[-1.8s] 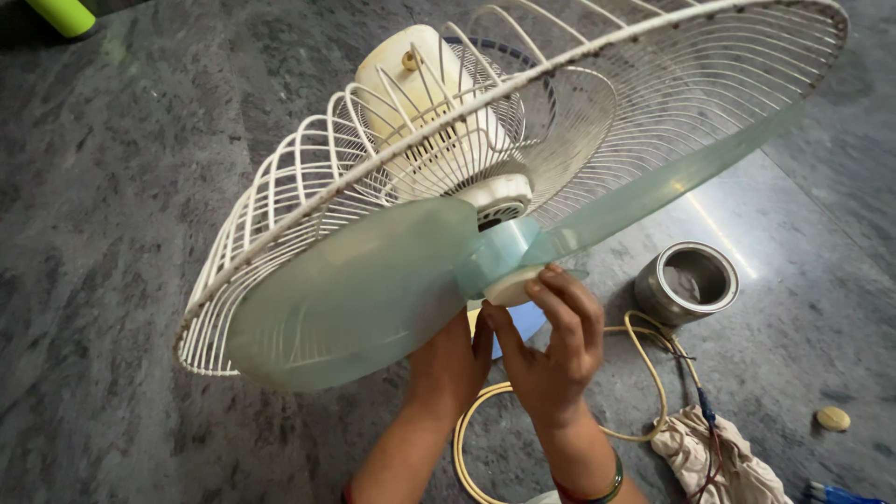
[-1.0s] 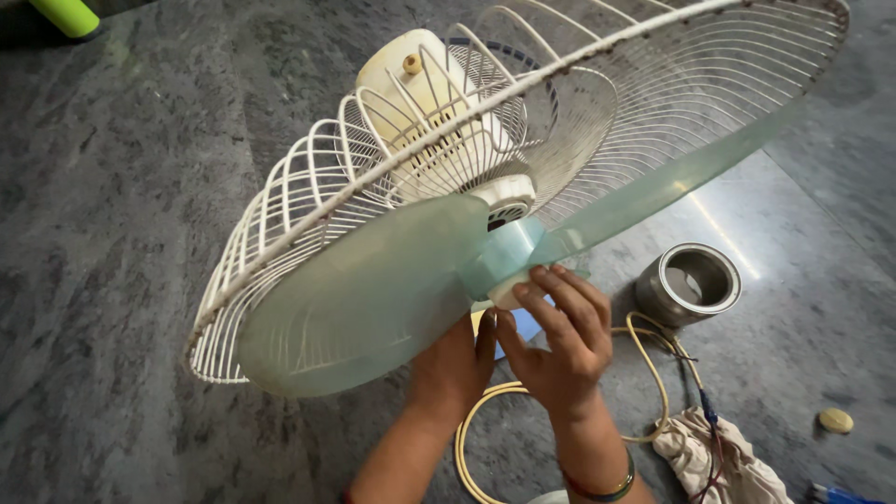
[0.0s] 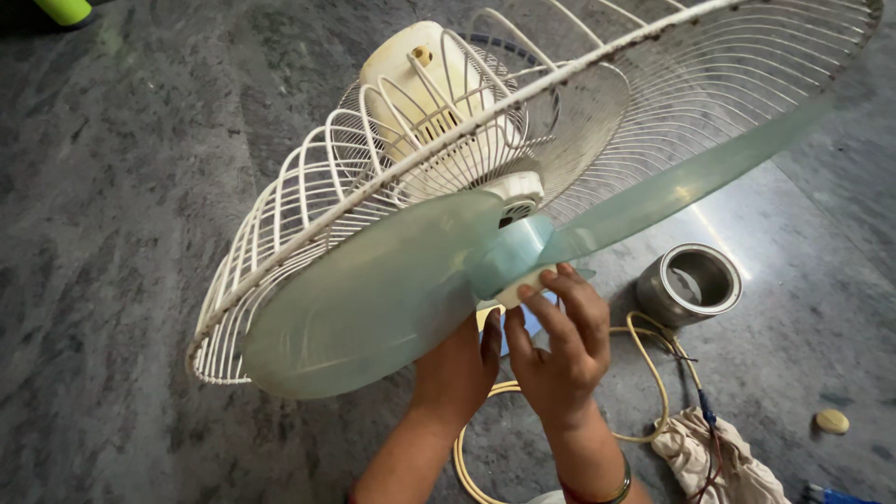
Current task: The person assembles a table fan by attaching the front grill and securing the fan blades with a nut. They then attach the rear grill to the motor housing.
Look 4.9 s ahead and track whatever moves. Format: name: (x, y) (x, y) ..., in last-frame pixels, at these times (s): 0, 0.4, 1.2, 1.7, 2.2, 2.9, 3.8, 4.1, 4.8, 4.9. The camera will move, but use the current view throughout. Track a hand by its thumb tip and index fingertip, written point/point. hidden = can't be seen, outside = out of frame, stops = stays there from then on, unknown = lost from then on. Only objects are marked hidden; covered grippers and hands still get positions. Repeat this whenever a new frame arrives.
round white blade nut: (525, 287) (519, 287) (520, 290) (516, 288) (517, 290) (670, 386) (670, 386) (670, 426) (499, 306) (501, 293)
right hand: (517, 303)/(527, 288) (533, 286)/(555, 286) (541, 284)/(567, 271) (534, 286)/(547, 284) (499, 324)/(501, 314) (589, 272)/(602, 268) (665, 376)/(666, 347) (658, 405)/(671, 361) (500, 302)/(539, 269) (492, 311)/(534, 274)

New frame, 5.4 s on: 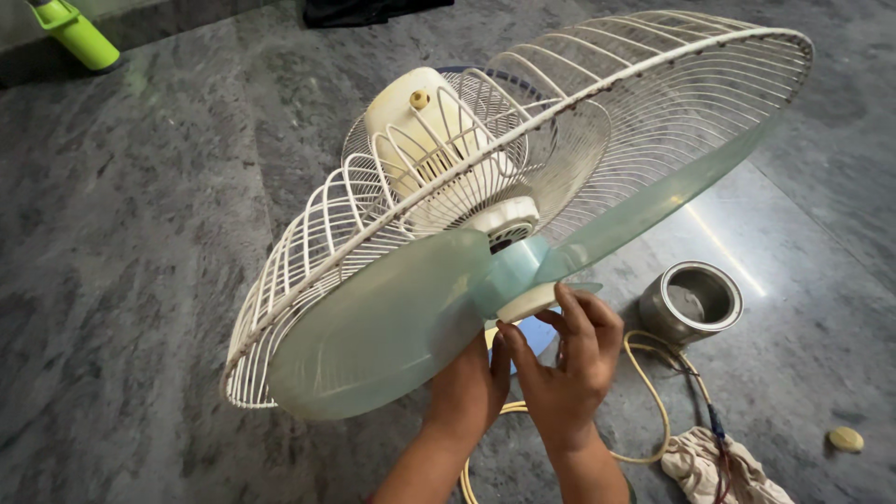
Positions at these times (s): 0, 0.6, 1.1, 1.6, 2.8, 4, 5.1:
left hand: (504, 336)/(486, 302) (503, 335)/(480, 300) (506, 336)/(489, 306) (504, 340)/(489, 312) (509, 346)/(488, 326) (509, 342)/(488, 317) (519, 336)/(492, 297)
right hand: (507, 324)/(560, 286) (513, 325)/(555, 309) (507, 327)/(540, 311) (505, 331)/(531, 314) (526, 361)/(565, 333) (529, 349)/(570, 317) (505, 313)/(559, 286)

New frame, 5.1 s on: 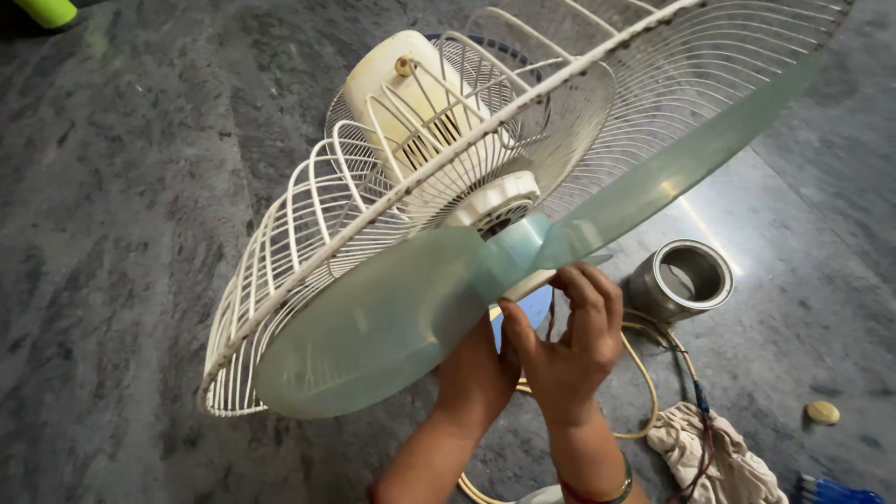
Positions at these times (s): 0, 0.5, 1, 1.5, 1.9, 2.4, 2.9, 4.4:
left hand: (517, 320)/(487, 280) (523, 321)/(503, 279) (508, 319)/(482, 290) (484, 301)/(479, 290) (484, 299)/(475, 282) (481, 296)/(470, 277) (480, 303)/(469, 283) (484, 306)/(475, 274)
right hand: (504, 298)/(562, 269) (509, 299)/(547, 274) (499, 316)/(569, 272) (509, 297)/(571, 257) stops

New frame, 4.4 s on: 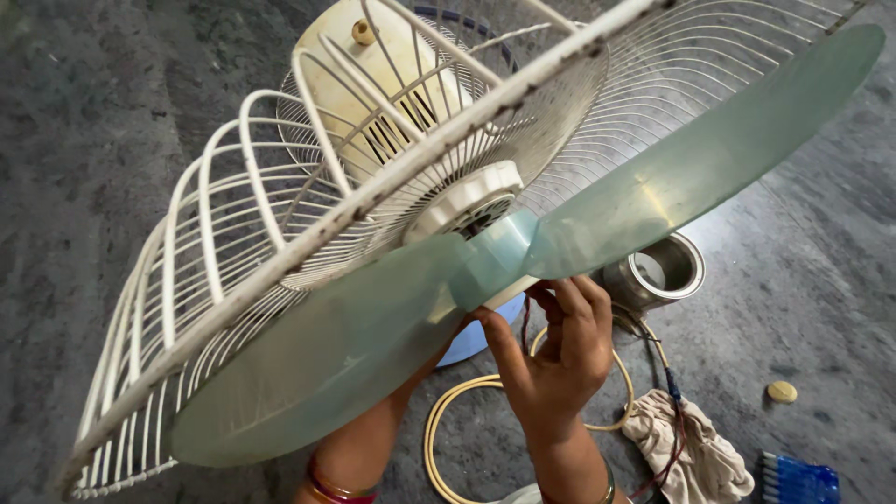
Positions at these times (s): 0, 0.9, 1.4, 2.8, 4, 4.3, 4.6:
round white blade nut: (510, 291) (506, 294) (530, 301) (522, 297) (523, 303) (525, 306) (520, 313)
left hand: (454, 307)/(444, 272) (458, 309)/(443, 270) (458, 302)/(440, 262) (465, 300)/(437, 255) (475, 304)/(440, 254) stops
right hand: (485, 310)/(548, 266) (494, 301)/(536, 271) (489, 320)/(561, 281) (481, 312)/(551, 271) (484, 313)/(555, 272) (501, 306)/(549, 278) (497, 311)/(544, 280)

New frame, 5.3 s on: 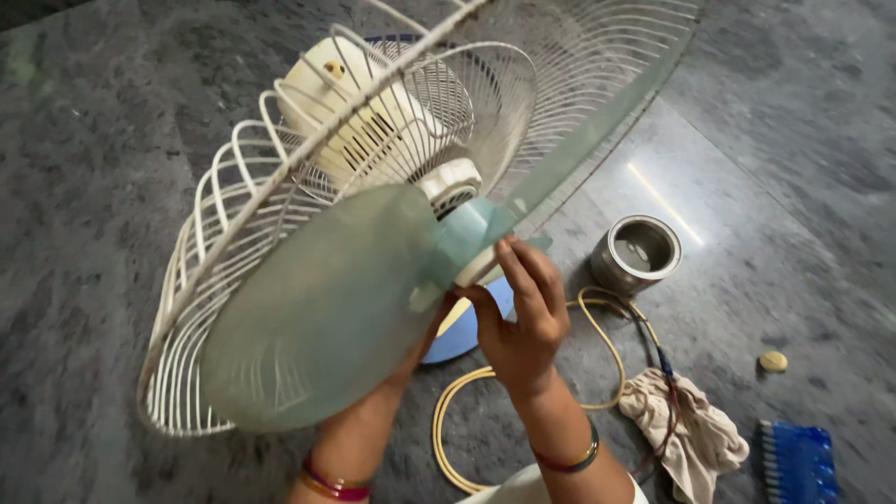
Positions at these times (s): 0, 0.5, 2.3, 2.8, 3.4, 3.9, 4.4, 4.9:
white table fan with pale green blades: (434, 193) (411, 222) (432, 194) (432, 194) (432, 194) (432, 194) (438, 221) (365, 247)
round white blade nut: (479, 265) (484, 295) (484, 295) (484, 295) (484, 295) (484, 295) (465, 291) hidden
small cream screw knob: (773, 361) hidden (481, 341) (482, 345) (470, 341) (534, 320) (541, 320) (531, 314)
left hand: (453, 289)/(420, 249) (435, 321)/(388, 265) unknown
right hand: (458, 277)/(500, 238) (736, 329)/(757, 306) (481, 319)/(470, 305) (484, 322)/(473, 308) (479, 320)/(466, 301) (536, 294)/(528, 284) (543, 294)/(532, 285) (530, 297)/(521, 280)

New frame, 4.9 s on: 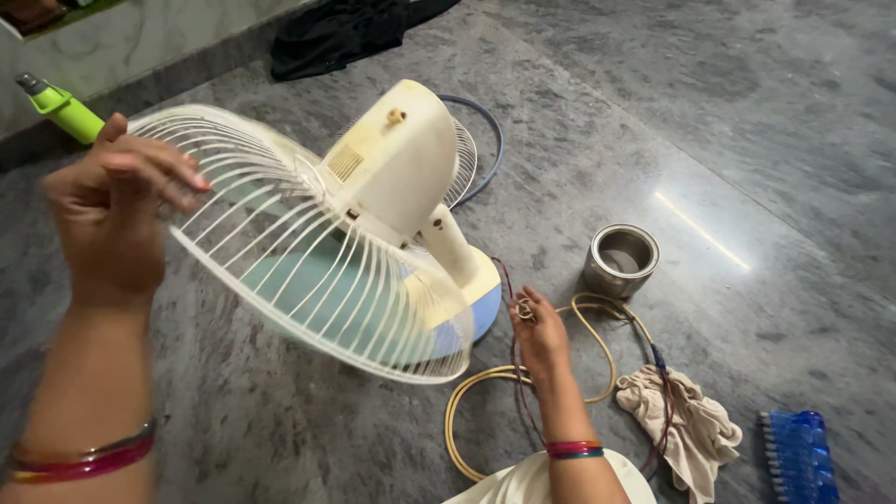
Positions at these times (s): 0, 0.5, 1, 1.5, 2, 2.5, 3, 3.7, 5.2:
white table fan with pale green blades: (367, 235) (345, 227) (334, 225) (341, 215) (347, 219) (339, 236) (340, 231) (332, 232) (330, 236)
small cream screw knob: (525, 309) (502, 304) (489, 290) (460, 234) (457, 233) (450, 233) (449, 239) stops
left hand: (130, 159)/(186, 211) (133, 162)/(156, 212) (253, 274)/(222, 243) (300, 140)/(277, 75) (422, 201)/(424, 82) (426, 209)/(414, 90) (423, 220)/(422, 92) (422, 222)/(423, 92) (415, 222)/(416, 93)
right hand: (532, 302)/(524, 288) (508, 305)/(500, 285) (490, 298)/(496, 282) (455, 244)/(465, 227) (452, 245)/(463, 227) (448, 244)/(457, 227) (442, 247)/(453, 233) (441, 243)/(451, 232) (439, 248)/(445, 238)

